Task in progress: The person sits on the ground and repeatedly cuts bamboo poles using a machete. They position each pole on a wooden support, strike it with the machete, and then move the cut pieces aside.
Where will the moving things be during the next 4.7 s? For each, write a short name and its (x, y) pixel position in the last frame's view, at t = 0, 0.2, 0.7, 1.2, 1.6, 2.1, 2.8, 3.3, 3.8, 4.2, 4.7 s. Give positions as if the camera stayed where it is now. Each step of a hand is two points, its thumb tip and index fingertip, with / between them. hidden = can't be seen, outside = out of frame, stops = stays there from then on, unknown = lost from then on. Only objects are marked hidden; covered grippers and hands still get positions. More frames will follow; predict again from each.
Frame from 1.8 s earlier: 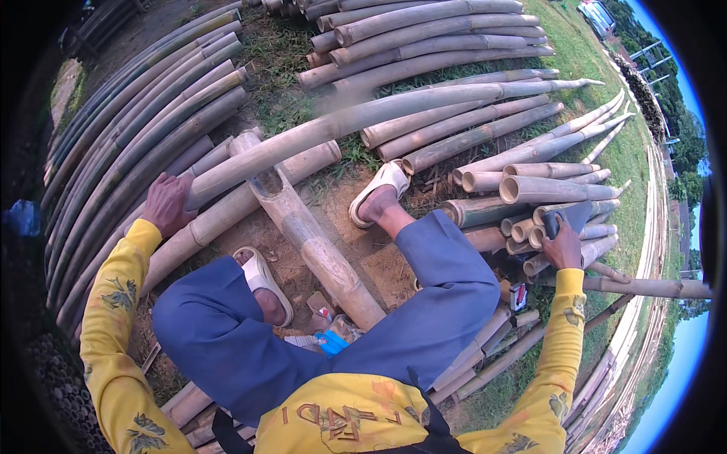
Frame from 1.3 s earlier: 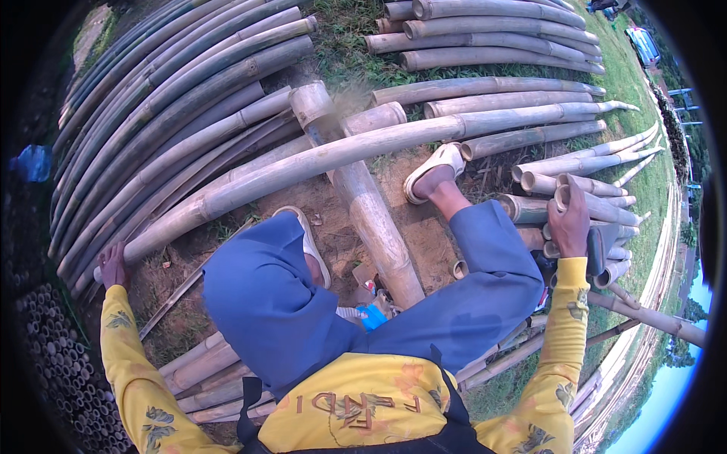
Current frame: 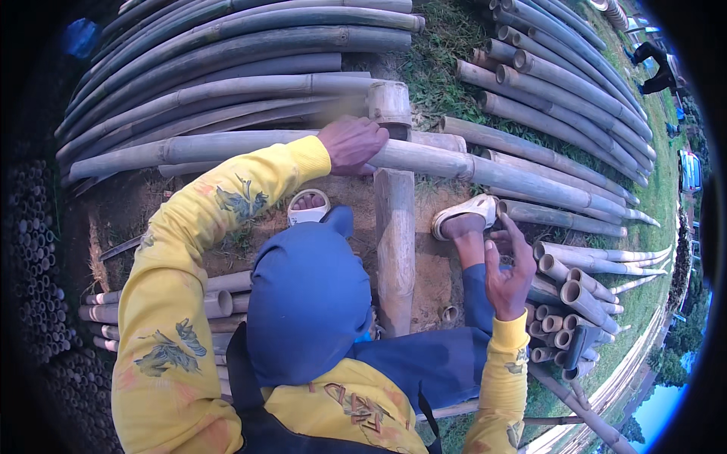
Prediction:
long thick bamboo pole: (398, 155) (349, 159) (287, 166) (409, 160) stops
thin tan bamboo measuring stick: (227, 118) (227, 118) (227, 118) (200, 114) (207, 130) (228, 156) (262, 149) (295, 142) (278, 139) (271, 138) (236, 137)
left hand: (370, 170)/(375, 141) (259, 169)/(264, 138) (221, 182)/(224, 152) (196, 108)/(214, 125) (138, 126)/(161, 122) (198, 156)/(199, 153) (196, 157)/(179, 167) (349, 171)/(339, 128) (343, 172)/(334, 144) (332, 161)/(327, 139) (218, 156)/(223, 131)
right hand: (488, 247)/(500, 219) (395, 100)/(394, 91) (329, 107)/(328, 99) (364, 101)/(363, 95) (500, 207)/(497, 194) (515, 234)/(513, 209) (480, 197)/(475, 170) (461, 175)/(459, 153) (465, 179)/(460, 147) (464, 166)/(454, 145) (352, 145)/(329, 121)

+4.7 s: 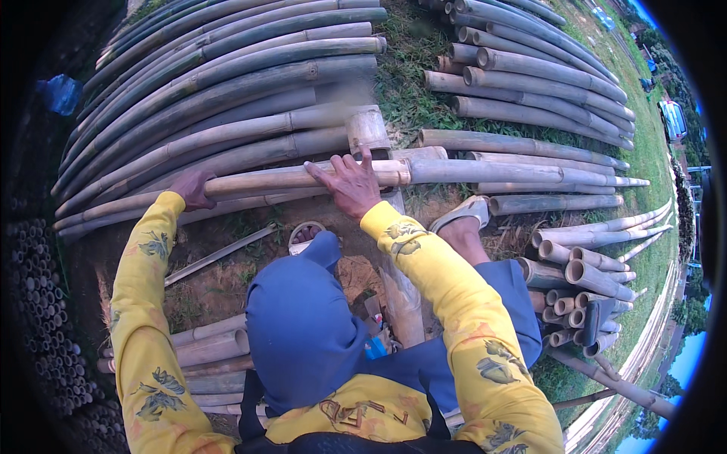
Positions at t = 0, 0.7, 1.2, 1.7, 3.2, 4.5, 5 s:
hand saw: (596, 317) (596, 317) (596, 317) (596, 317) (596, 317) (615, 347) (430, 220)
thin tan bamboo measuring stick: (227, 185) (184, 185) (173, 186) (191, 187) (261, 168) (259, 159) (269, 164)
left hand: (213, 205)/(214, 181) (234, 196)/(225, 168) (231, 185)/(215, 169) (262, 186)/(244, 169) (264, 192)/(262, 161) (265, 188)/(259, 153) (275, 187)/(272, 161)
right hand: (336, 178)/(310, 159) (347, 175)/(327, 155) (356, 168)/(335, 146) (393, 172)/(373, 150) (412, 200)/(416, 156) (565, 385)/(573, 386) (420, 287)/(427, 288)

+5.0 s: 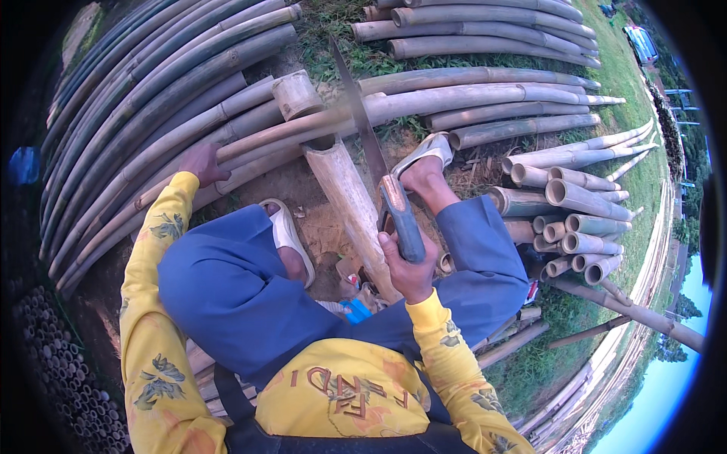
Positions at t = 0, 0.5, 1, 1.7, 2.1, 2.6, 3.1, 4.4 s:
hand saw: (376, 165) (378, 176) (378, 177) (364, 98) (364, 122) (365, 121) (355, 111) (383, 205)
thin tan bamboo measuring stick: (218, 155) (213, 155) (215, 165) (216, 162) (222, 163) (220, 161) (178, 140) (165, 163)
left hand: (226, 175)/(219, 152) (224, 175)/(217, 147) (223, 179)/(217, 153) (229, 177)/(221, 148) (228, 176)/(221, 152) (231, 176)/(224, 152) (181, 144)/(170, 135) (278, 157)/(267, 139)
right hand: (380, 237)/(389, 236) (378, 246)/(385, 233) (387, 250)/(398, 253) (362, 166)/(372, 167) (380, 188)/(385, 191) (379, 188)/(385, 191) (376, 173)/(385, 180) (396, 287)/(398, 272)

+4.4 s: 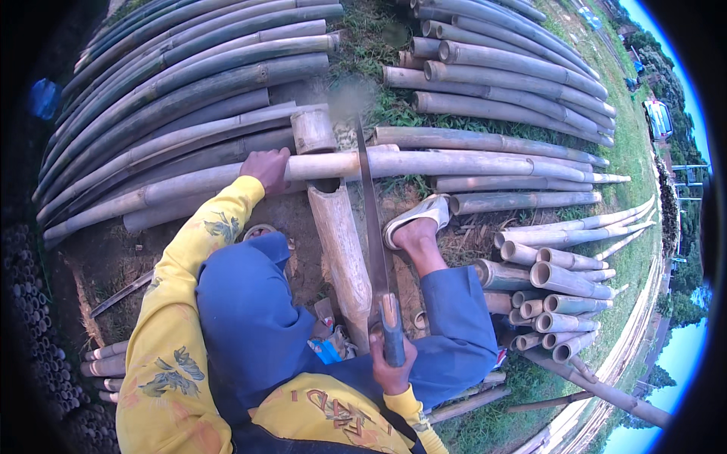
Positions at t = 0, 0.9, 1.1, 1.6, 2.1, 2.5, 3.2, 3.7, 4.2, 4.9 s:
hand saw: (377, 261) (372, 161) (370, 160) (372, 158) (374, 161) (374, 197) (373, 183) (376, 190) (376, 181) (377, 273)
right hand: (371, 339)/(376, 326) (369, 219)/(376, 221) (368, 221)/(375, 220) (371, 221)/(377, 219) (371, 224)/(379, 231) (374, 269)/(380, 271) (369, 255)/(374, 256) (374, 260)/(378, 258) (374, 252)/(381, 253) (375, 344)/(381, 328)

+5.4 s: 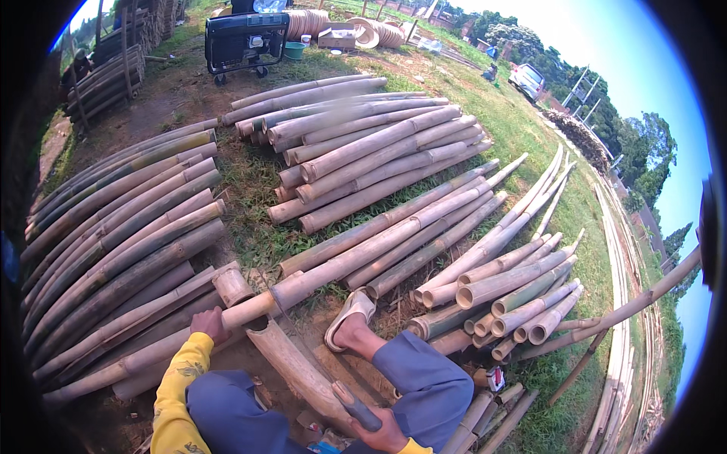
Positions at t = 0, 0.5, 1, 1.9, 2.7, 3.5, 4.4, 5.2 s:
hand saw: (316, 363) (313, 360) (313, 354) (280, 299) (323, 364) (280, 305) (287, 306) (329, 371)
right hand: (343, 416)/(342, 402) (339, 414)/(338, 401) (340, 407)/(341, 395) (307, 356)/(314, 355) (356, 419)/(354, 405) (312, 362)/(319, 362) (316, 362)/(321, 361) (362, 429)/(360, 414)

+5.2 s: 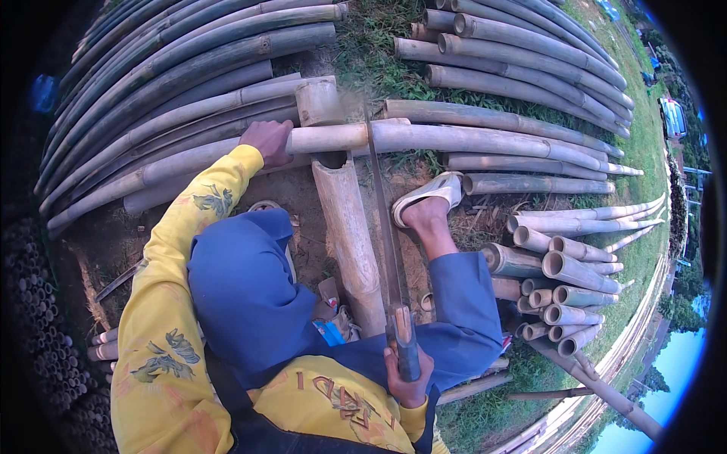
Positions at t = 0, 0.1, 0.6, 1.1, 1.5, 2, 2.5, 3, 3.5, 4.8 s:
hand saw: (390, 255) (390, 248) (391, 245) (392, 263) (388, 220) (380, 213) (377, 160) (385, 251) (389, 257) (376, 185)
right hand: (385, 341)/(393, 323) (386, 329)/(392, 315) (387, 324)/(395, 310) (386, 334)/(393, 318) (381, 299)/(388, 288) (376, 293)/(382, 285) (374, 221)/(381, 221) (379, 327)/(385, 313) (384, 335)/(393, 314) (374, 266)/(379, 261)

